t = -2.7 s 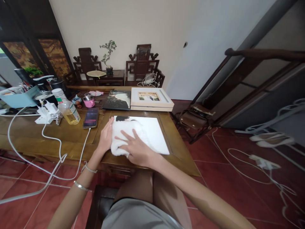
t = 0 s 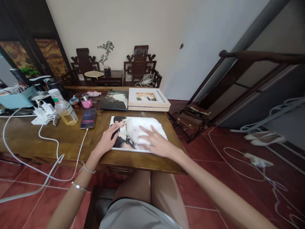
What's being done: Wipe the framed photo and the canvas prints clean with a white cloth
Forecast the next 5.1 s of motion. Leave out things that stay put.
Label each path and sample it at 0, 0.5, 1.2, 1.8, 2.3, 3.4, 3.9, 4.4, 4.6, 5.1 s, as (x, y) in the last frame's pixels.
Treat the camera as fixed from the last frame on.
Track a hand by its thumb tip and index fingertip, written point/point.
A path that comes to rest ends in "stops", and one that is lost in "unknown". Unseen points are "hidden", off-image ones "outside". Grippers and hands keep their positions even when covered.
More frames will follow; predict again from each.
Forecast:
white cloth: (145, 130) (140, 139) (127, 128) (148, 124) (129, 118) (144, 122) (143, 129) (127, 137) (139, 146) (130, 116)
left hand: (119, 133)/(121, 127) (119, 133)/(122, 127) (111, 126)/(114, 120) (119, 133)/(121, 126) (118, 133)/(120, 127) (118, 132)/(120, 126) (117, 132)/(121, 126) (110, 126)/(113, 119) (117, 131)/(118, 122) (118, 133)/(121, 127)
right hand: (148, 145)/(137, 142) (144, 157)/(130, 152) (127, 142)/(117, 138) (144, 133)/(137, 128) (126, 124)/(121, 122) (140, 133)/(134, 130) (144, 143)/(134, 139) (131, 154)/(117, 151) (150, 165)/(134, 163) (124, 123)/(119, 121)

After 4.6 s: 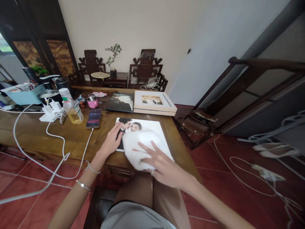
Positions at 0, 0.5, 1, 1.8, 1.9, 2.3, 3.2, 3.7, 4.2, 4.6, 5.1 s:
white cloth: (143, 148) (135, 118) (166, 132) (142, 126) (145, 125) (202, 127) (163, 140) (159, 137) (157, 132) (158, 135) (153, 123)
wedding photo print with gold stand: (143, 132) (141, 137) (142, 137) (130, 125) (133, 124) (155, 129) (136, 136) (136, 135) stops
left hand: (122, 132)/(123, 123) (123, 134)/(126, 129) (121, 133)/(120, 124) (105, 108)/(113, 102) (107, 109)/(116, 103) (132, 134)/(133, 134) (119, 124)/(119, 128) (121, 132)/(112, 132) (126, 136)/(124, 128) (124, 134)/(122, 126) (122, 133)/(122, 126)
right hand: (155, 168)/(138, 166) (129, 125)/(124, 122) (160, 141)/(154, 135) (142, 143)/(135, 142) (145, 142)/(139, 142) (185, 129)/(196, 126) (173, 158)/(155, 153) (167, 154)/(149, 150) (165, 147)/(148, 143) (165, 150)/(148, 146) (158, 132)/(145, 129)

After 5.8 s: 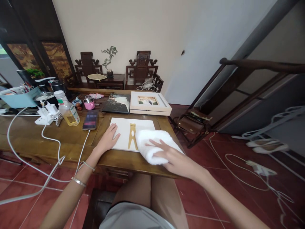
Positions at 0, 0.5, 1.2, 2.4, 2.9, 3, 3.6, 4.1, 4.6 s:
white cloth: (157, 145) (151, 127) (148, 121) (141, 147) (140, 126) (138, 133) (136, 126) (139, 127) (132, 144)
left hand: (120, 134)/(118, 127) (119, 134)/(118, 126) (120, 134)/(118, 126) (116, 133)/(119, 127) (116, 133)/(119, 127) (116, 133)/(119, 127) (117, 133)/(119, 127) (118, 133)/(119, 127) (114, 127)/(116, 123)
right hand: (168, 161)/(150, 159) (149, 138)/(143, 135) (145, 125)/(139, 123) (143, 165)/(131, 160) (133, 138)/(127, 133) (133, 148)/(125, 143) (129, 139)/(124, 134) (133, 138)/(127, 133) (131, 161)/(122, 156)

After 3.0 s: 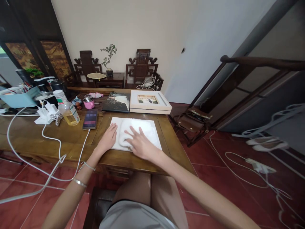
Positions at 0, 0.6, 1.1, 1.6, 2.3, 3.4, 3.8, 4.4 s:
white cloth: (138, 132) (135, 125) (139, 125) (131, 143) (136, 119) (151, 123) (161, 152) (154, 131)
left hand: (116, 132)/(119, 126) (117, 132)/(119, 126) (118, 132)/(119, 126) (113, 126)/(115, 122) (118, 133)/(118, 127) stops
right hand: (133, 147)/(125, 142) (129, 138)/(124, 133) (133, 137)/(127, 132) (131, 160)/(122, 155) (128, 121)/(126, 119) (149, 130)/(142, 129) (168, 169)/(157, 170) (153, 141)/(146, 140)

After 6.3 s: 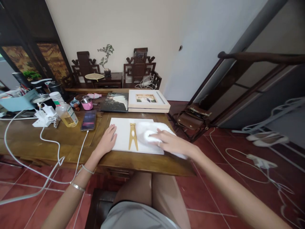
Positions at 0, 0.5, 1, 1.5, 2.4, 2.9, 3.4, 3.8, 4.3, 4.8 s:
white cloth: (157, 136) (148, 125) (142, 148) (137, 124) (132, 128) (133, 129) (126, 137) (133, 129) (127, 120) (157, 139)
left hand: (117, 134)/(117, 128) (116, 134)/(117, 127) (116, 134)/(118, 127) (116, 134)/(117, 127) (116, 133)/(117, 127) (115, 133)/(118, 127) (110, 127)/(112, 122) (117, 132)/(117, 126) stops
right hand: (151, 139)/(145, 137) (140, 128)/(137, 130) (145, 168)/(132, 163) (131, 134)/(125, 131) (129, 139)/(122, 136) (131, 141)/(123, 137) (122, 153)/(115, 148) (129, 140)/(123, 137) (118, 120)/(118, 120) (156, 148)/(149, 146)

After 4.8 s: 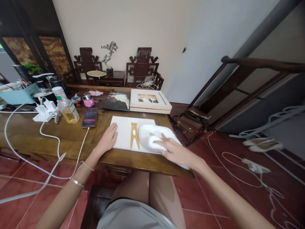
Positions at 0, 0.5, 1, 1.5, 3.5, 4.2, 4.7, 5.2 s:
white cloth: (157, 139) (152, 123) (161, 147) (151, 122) hidden (141, 137) (138, 130) (135, 124)
right hand: (156, 148)/(149, 146) (146, 129)/(141, 127) (170, 162)/(155, 161) (150, 127)/(144, 125) unknown

